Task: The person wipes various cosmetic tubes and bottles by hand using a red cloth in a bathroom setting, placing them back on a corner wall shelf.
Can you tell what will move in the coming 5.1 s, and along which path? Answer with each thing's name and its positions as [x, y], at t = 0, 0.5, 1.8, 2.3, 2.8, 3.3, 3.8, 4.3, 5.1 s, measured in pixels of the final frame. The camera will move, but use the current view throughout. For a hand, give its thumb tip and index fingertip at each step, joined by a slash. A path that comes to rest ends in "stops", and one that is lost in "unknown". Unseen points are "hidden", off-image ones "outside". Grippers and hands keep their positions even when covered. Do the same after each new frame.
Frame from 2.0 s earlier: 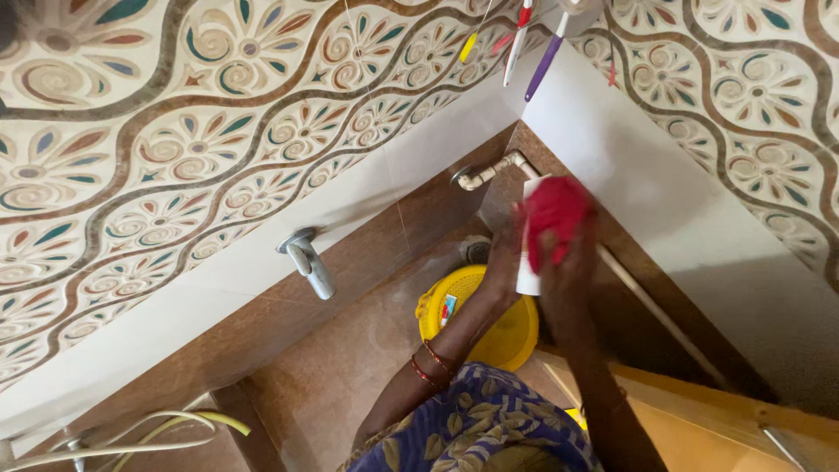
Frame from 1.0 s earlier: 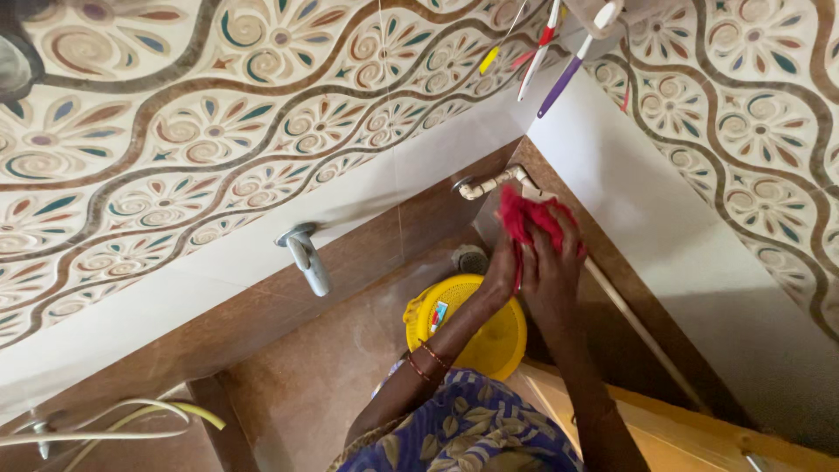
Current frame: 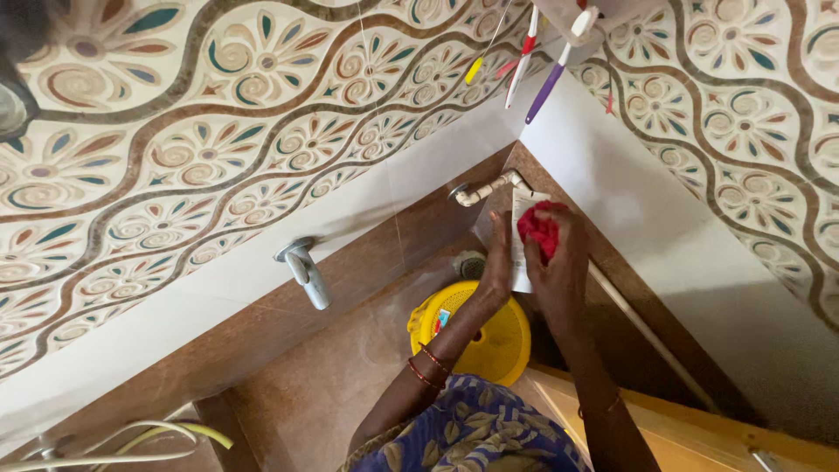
white cosmetic tube: [524, 243] [525, 253] [517, 260] [522, 246] [525, 243] [538, 226] [560, 255] [565, 229] [517, 229]
red cloth: [541, 228] [549, 219] [543, 220] [539, 226] [548, 227] [561, 249] [597, 210] [583, 245] [511, 255]
left hand: [492, 219]/[516, 212] [492, 220]/[532, 209] [489, 231]/[526, 221] [486, 228]/[521, 215] [507, 220]/[532, 222] [529, 211]/[544, 209] [557, 235]/[558, 224] [558, 241]/[551, 205] [471, 213]/[526, 209]
right hand: [525, 243]/[537, 221] [521, 237]/[527, 214] [514, 238]/[520, 215] [509, 254]/[514, 227] [531, 252]/[532, 224] [548, 261]/[550, 234] [593, 228]/[602, 198] [580, 252]/[591, 231] [498, 264]/[510, 243]

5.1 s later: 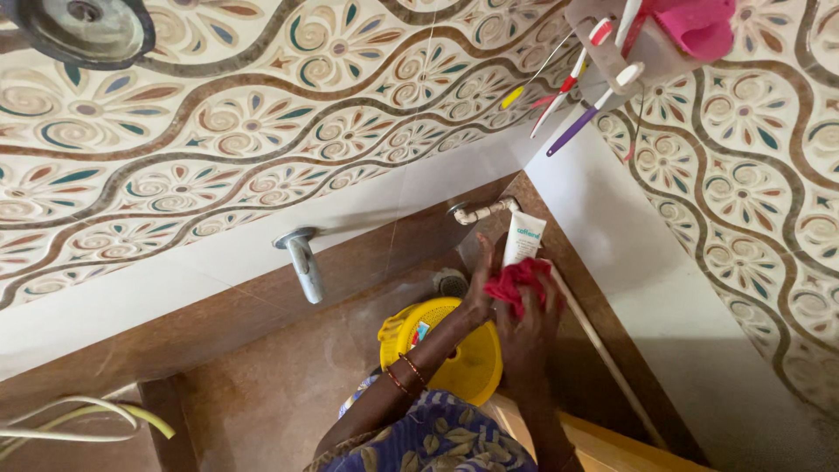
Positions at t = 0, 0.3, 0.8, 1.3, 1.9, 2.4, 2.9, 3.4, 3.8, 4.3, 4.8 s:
white cosmetic tube: [520, 257] [523, 255] [535, 253] [520, 254] [529, 249] [529, 256] [536, 255] [539, 253] [530, 246] [519, 245] [534, 240]
red cloth: [520, 282] [537, 255] [537, 250] [617, 242] [527, 292] [528, 285] [538, 287] [550, 270] [542, 259] [581, 276] [557, 284]
left hand: [479, 235]/[531, 239] [496, 234]/[535, 241] [491, 236]/[535, 239] [508, 234]/[537, 250] [521, 236]/[535, 242] [522, 242]/[538, 252] [534, 245]/[549, 248] [530, 240]/[548, 250] [526, 232]/[539, 237] [521, 222]/[525, 211] [549, 216]/[545, 211]
right hand: [506, 288]/[522, 270] [517, 273]/[528, 247] [518, 269]/[530, 241] [607, 237]/[614, 222] [527, 297]/[546, 279] [524, 293]/[546, 274] [533, 297]/[548, 274] [538, 283]/[559, 254] [532, 280]/[558, 261] [592, 285]/[596, 265] [559, 281]/[559, 261]

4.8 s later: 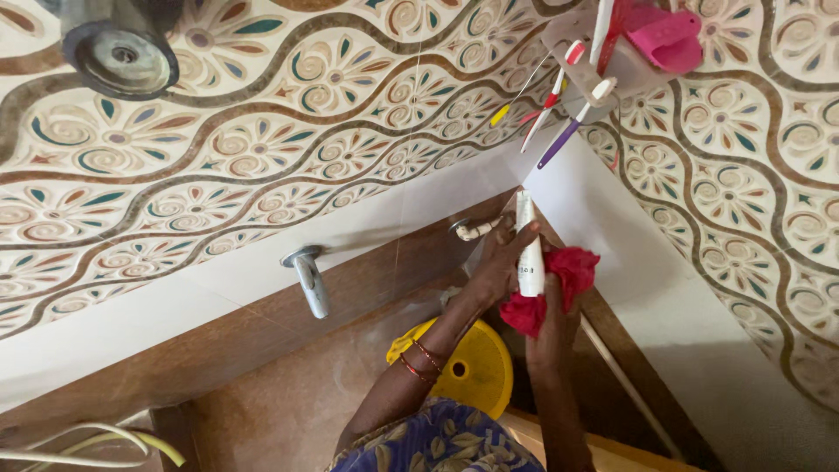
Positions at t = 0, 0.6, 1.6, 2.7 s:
white cosmetic tube: [528, 245] [573, 248] [528, 287] hidden
red cloth: [553, 287] [560, 296] [492, 358] hidden
left hand: [540, 221]/[538, 218] [573, 223]/[564, 218] [531, 268]/[525, 268] unknown
right hand: [555, 283]/[555, 265] [584, 279]/[572, 261] [485, 344]/[491, 340] outside

